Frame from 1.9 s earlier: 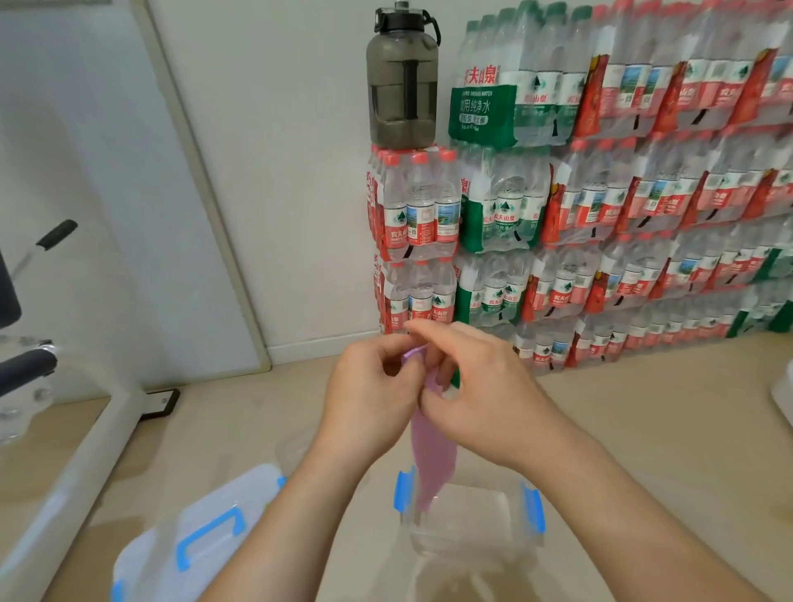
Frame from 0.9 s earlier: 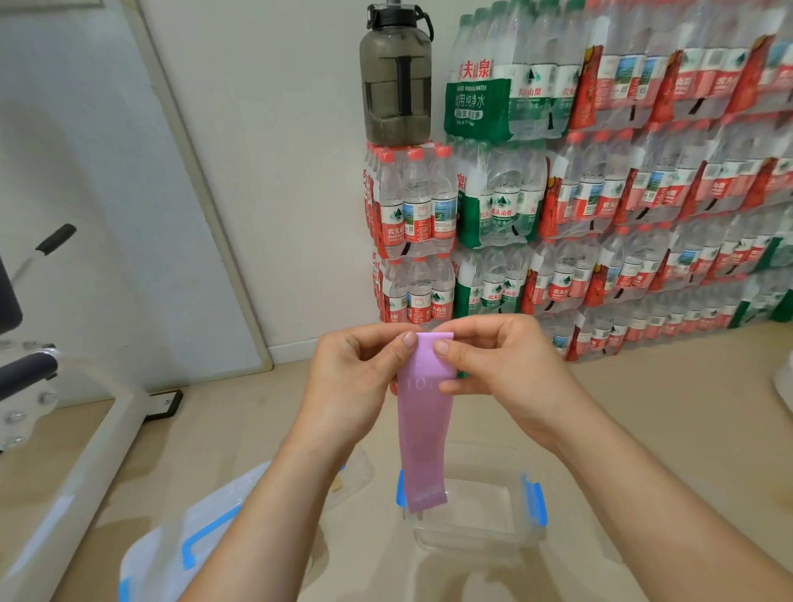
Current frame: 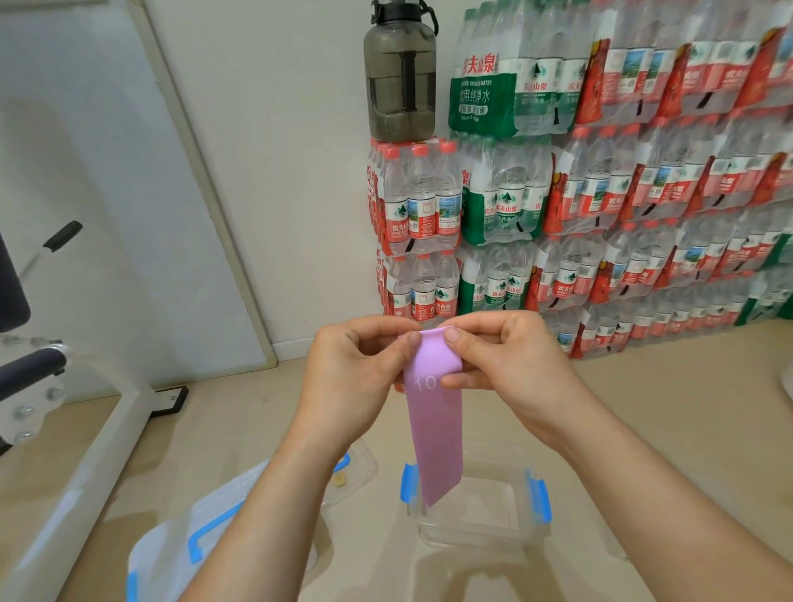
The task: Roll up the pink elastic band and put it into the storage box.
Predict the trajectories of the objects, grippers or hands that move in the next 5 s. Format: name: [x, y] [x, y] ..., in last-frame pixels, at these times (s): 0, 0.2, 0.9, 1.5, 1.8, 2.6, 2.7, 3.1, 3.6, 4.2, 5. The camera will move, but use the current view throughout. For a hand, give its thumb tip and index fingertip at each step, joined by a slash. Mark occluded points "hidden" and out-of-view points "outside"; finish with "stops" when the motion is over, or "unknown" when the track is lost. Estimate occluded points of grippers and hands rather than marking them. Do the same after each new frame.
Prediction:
pink elastic band: [435, 416] [428, 422] [427, 414] [432, 452] [436, 424] [440, 423] [442, 415] [434, 437] [429, 418] [441, 419] [443, 413]
left hand: [417, 333]/[426, 329] [410, 338]/[423, 341] [416, 337]/[425, 327] [407, 353]/[433, 346] [417, 352]/[426, 337] [435, 340]/[442, 336] [434, 340]/[441, 336] [435, 339]/[440, 336] [438, 340]/[440, 334] [436, 334]/[443, 336] [444, 353]/[436, 332]
right hand: [445, 333]/[427, 332] [435, 345]/[425, 336] [435, 337]/[425, 332] [438, 342]/[422, 342] [436, 347]/[428, 338] [442, 343]/[432, 336] [442, 344]/[431, 337] [440, 344]/[433, 335] [440, 361]/[436, 342] [450, 341]/[444, 331] [450, 349]/[444, 337]

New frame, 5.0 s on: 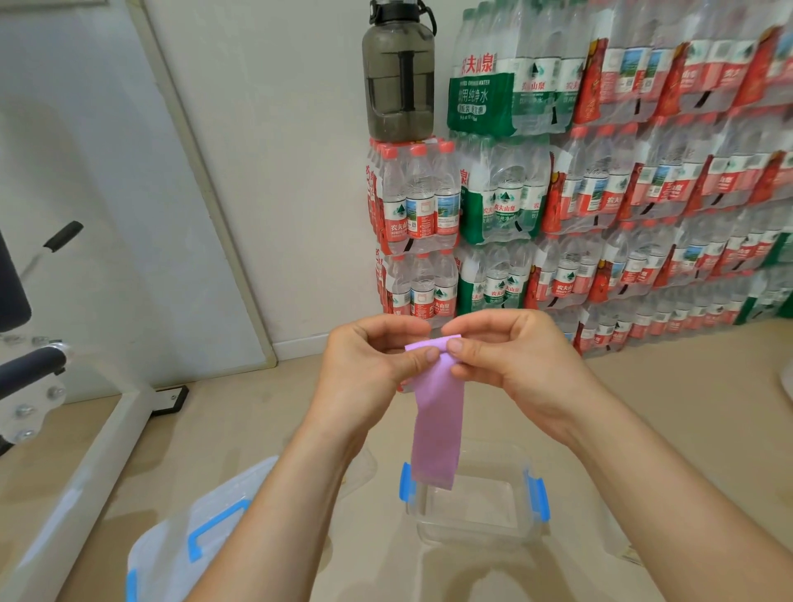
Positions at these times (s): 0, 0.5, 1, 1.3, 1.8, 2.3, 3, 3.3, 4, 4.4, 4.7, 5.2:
pink elastic band: [439, 410] [440, 416] [449, 421] [468, 451] [448, 386] [448, 428] [466, 413] [439, 389] [460, 386] [479, 418] [465, 442] [454, 392]
left hand: [439, 350]/[432, 330] [443, 345]/[440, 335] [449, 435]/[483, 351] [453, 458]/[484, 376] [442, 343]/[449, 344] [433, 349]/[438, 338] [449, 338]/[448, 337] [447, 339]/[444, 335] [451, 398]/[464, 329] [462, 426]/[479, 362] [448, 444]/[478, 358] [436, 336]/[447, 340]
right hand: [446, 346]/[439, 335] [449, 333]/[446, 330] [459, 380]/[447, 299] [455, 398]/[431, 330] [453, 342]/[453, 329] [447, 346]/[447, 339] [452, 345]/[454, 325] [453, 328]/[450, 328] [464, 345]/[457, 331] [464, 372]/[441, 335] [459, 386]/[440, 353] [458, 336]/[457, 319]

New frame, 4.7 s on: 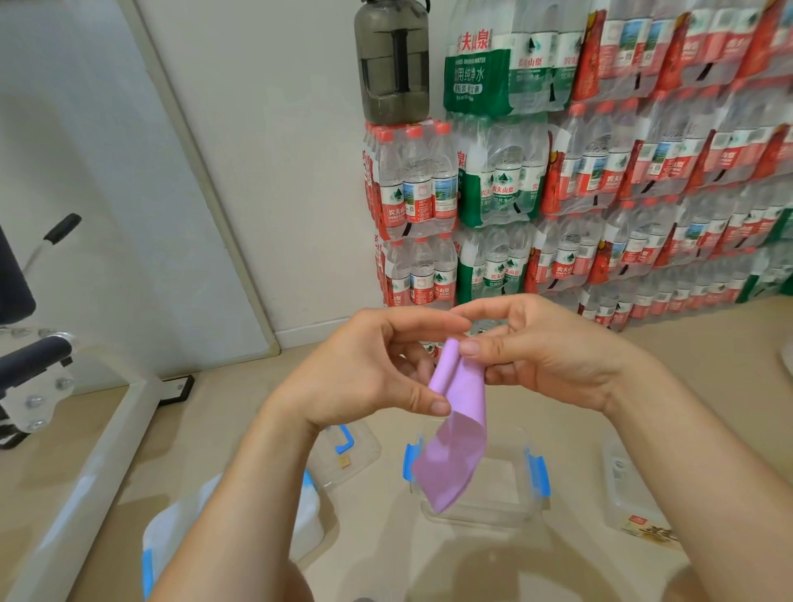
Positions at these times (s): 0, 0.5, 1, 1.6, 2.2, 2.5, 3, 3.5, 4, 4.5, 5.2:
pink elastic band: [461, 416] [450, 369] [447, 385] [441, 382] [453, 373] [445, 347] [473, 371] [472, 400] [457, 371] [447, 375] [453, 382]
left hand: [444, 418]/[472, 334] [431, 314]/[442, 318] [429, 328]/[430, 311] [437, 318]/[432, 312] [443, 319]/[440, 308] [439, 315]/[433, 298] [472, 381]/[479, 305] [463, 419]/[493, 338] [451, 330]/[455, 328] [448, 347]/[445, 327] [444, 346]/[440, 326]
right hand: [454, 362]/[435, 331] [453, 314]/[453, 298] [448, 313]/[443, 310] [446, 316]/[438, 305] [444, 323]/[442, 310] [449, 328]/[446, 300] [469, 343]/[458, 291] [450, 361]/[444, 335] [455, 331]/[455, 320] [455, 343]/[453, 326] [455, 339]/[446, 328]

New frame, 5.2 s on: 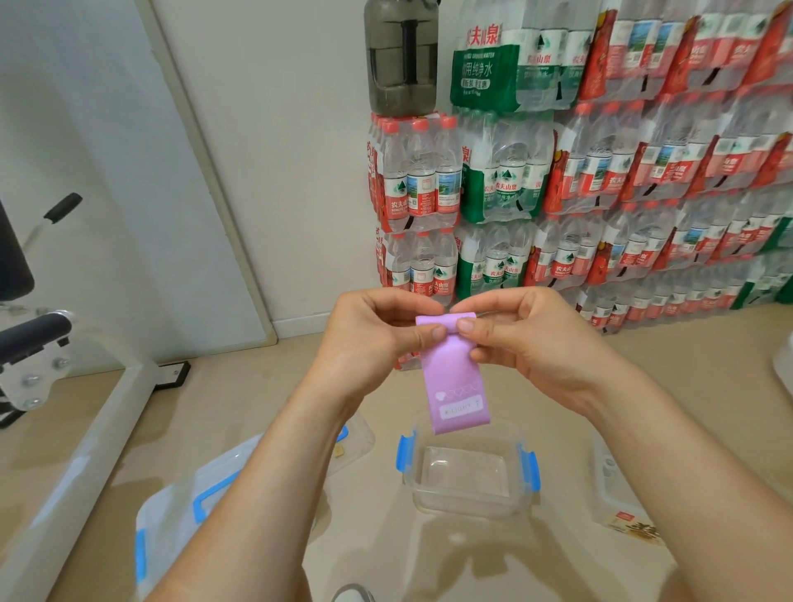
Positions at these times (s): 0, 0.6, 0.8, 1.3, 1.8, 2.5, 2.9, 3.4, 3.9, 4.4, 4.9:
pink elastic band: [452, 370] [451, 350] [457, 360] [451, 350] [458, 342] [447, 333] [448, 334] [450, 322] [446, 308] [460, 300] [465, 292]
left hand: [445, 334]/[441, 315] [454, 314]/[447, 305] [453, 330]/[448, 312] [460, 309]/[450, 307] [465, 324]/[454, 306] [446, 314]/[442, 294] [452, 330]/[450, 310] [446, 307]/[448, 296] [447, 315]/[444, 288] [468, 319]/[464, 289] [474, 308]/[462, 297]
right hand: [456, 327]/[447, 317] [453, 311]/[444, 316] [454, 322]/[448, 315] [461, 308]/[451, 305] [463, 323]/[464, 307] [449, 331]/[438, 302] [455, 304]/[446, 303] [445, 325]/[444, 291] [449, 311]/[435, 302] [463, 312]/[470, 272] [465, 306]/[452, 281]

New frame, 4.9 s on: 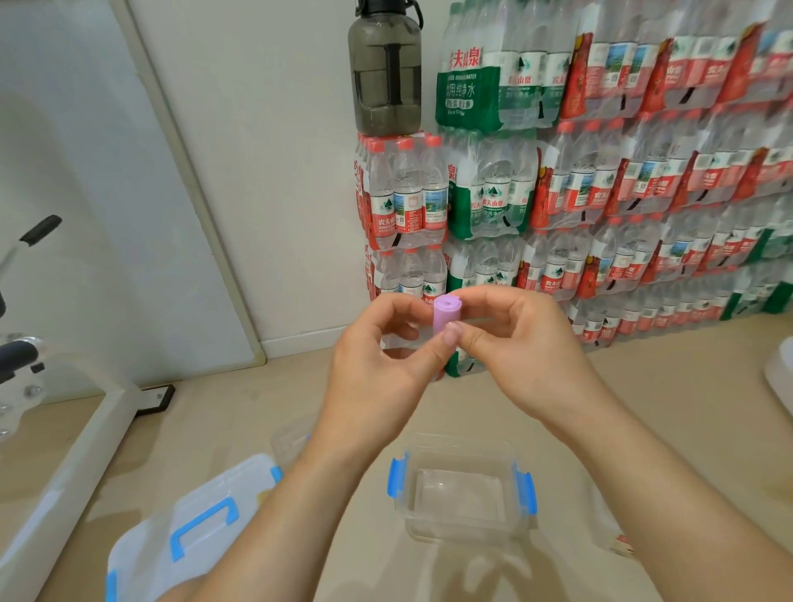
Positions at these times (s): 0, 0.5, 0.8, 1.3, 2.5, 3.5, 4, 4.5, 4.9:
pink elastic band: [446, 313] [428, 327] [453, 330] [461, 321] [424, 464] stops
clear lid with blue handle: [297, 444] [297, 444] [297, 444] [297, 444] [297, 444] [297, 444] [337, 409] [334, 390] [394, 381]
left hand: [456, 329]/[443, 319] [426, 321]/[417, 315] [447, 347]/[451, 341] [463, 354]/[460, 295] [401, 466]/[406, 448] [392, 458]/[400, 448] [329, 477]/[314, 471] [324, 450]/[316, 457] [341, 396]/[348, 399]
right hand: [448, 327]/[433, 301] [442, 319]/[419, 326] [467, 316]/[453, 302] [463, 344]/[459, 278] [423, 466]/[417, 459] [427, 461]/[425, 448] [353, 449]/[358, 431] [353, 415]/[354, 403] [445, 363]/[442, 354]

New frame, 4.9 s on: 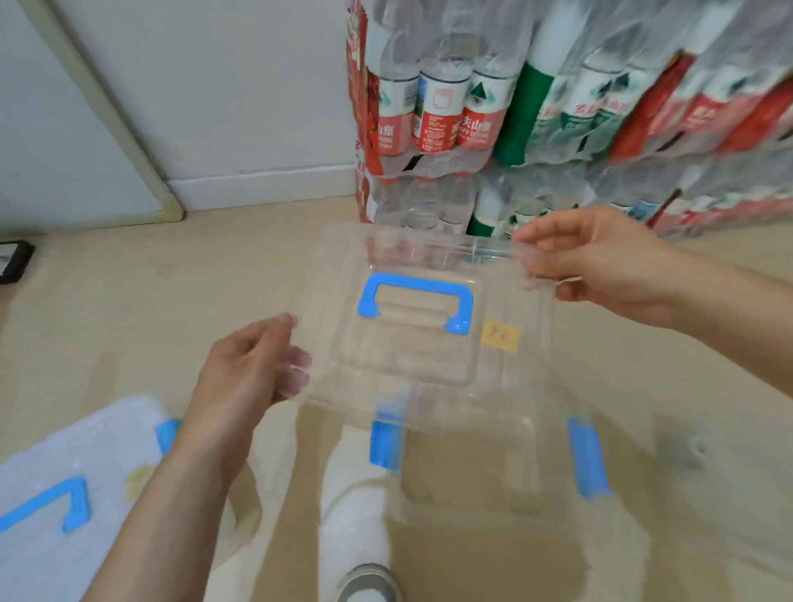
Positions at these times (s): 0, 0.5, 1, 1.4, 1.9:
clear lid with blue handle: [421, 325] [500, 441] [492, 445] stops
left hand: [285, 318]/[303, 321] [408, 430]/[403, 440] [417, 443]/[405, 459] [425, 448]/[375, 431] [415, 435]/[395, 452]
right hand: [518, 263]/[510, 241] [596, 429]/[584, 396] [592, 421]/[588, 410] [584, 450]/[579, 445] [592, 451]/[594, 452]

